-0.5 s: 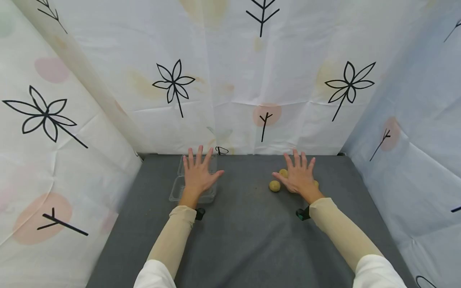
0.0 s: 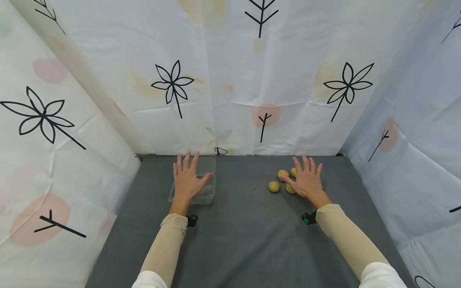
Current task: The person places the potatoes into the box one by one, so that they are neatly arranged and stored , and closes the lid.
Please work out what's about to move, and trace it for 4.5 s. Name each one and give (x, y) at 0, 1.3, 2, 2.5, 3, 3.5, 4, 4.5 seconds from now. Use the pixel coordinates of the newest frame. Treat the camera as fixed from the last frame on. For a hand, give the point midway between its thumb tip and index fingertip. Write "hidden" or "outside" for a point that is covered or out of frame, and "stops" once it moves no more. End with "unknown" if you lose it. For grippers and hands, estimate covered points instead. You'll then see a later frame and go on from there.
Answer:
small yellow potato: (312, 185) (312, 185) (312, 185) (311, 185) (311, 186) (310, 182) (301, 178) (288, 177)
left hand: (203, 163) (175, 174) (173, 181) (174, 183) stops
right hand: (288, 167) (308, 178) (312, 182) (312, 185) (312, 185) (310, 182) (302, 177) (287, 176)

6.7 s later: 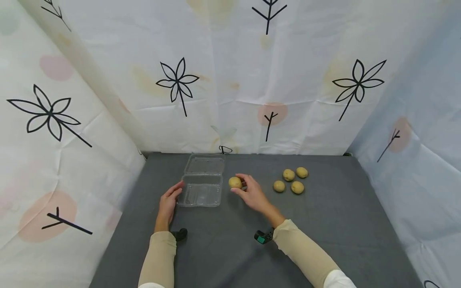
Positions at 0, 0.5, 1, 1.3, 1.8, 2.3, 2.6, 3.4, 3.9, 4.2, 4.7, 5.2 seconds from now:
small yellow potato: (235, 183) (223, 184) (211, 184) (207, 184) (201, 184) (196, 185) (196, 185) (189, 191) (194, 189) (195, 188) stops
right hand: (233, 183) (221, 185) (210, 186) (204, 186) (198, 185) (193, 186) (192, 186) (192, 185) (192, 184) (194, 184) (196, 184) (201, 184)

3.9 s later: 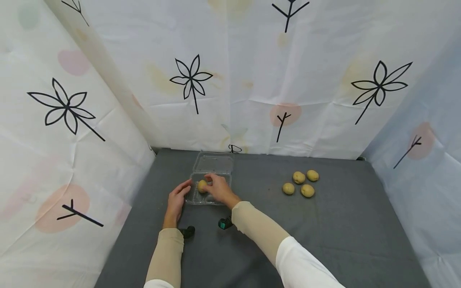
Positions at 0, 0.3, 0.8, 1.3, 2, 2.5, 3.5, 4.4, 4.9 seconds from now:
right hand: (202, 182) (203, 182) (205, 182) (211, 182) (220, 183) (232, 182) (253, 182) (270, 185) (276, 187)

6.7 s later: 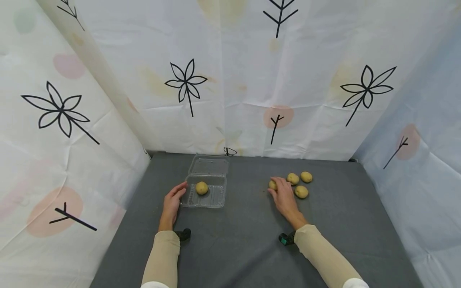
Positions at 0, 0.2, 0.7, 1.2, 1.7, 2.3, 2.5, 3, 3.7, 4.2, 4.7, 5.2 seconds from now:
small yellow potato: (273, 185) (268, 184) (258, 184) (249, 184) (236, 183) (222, 186) (218, 187) (210, 190) (203, 192) (199, 195) stops
right hand: (269, 184) (265, 184) (253, 183) (244, 184) (230, 184) (217, 187) (213, 189) (205, 193) (199, 193) (194, 195) stops

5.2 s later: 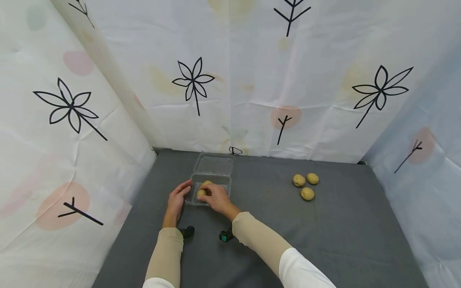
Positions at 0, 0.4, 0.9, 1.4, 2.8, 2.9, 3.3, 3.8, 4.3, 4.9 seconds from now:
right hand: (197, 194) (199, 192) (196, 194) (197, 197) (211, 194) unknown

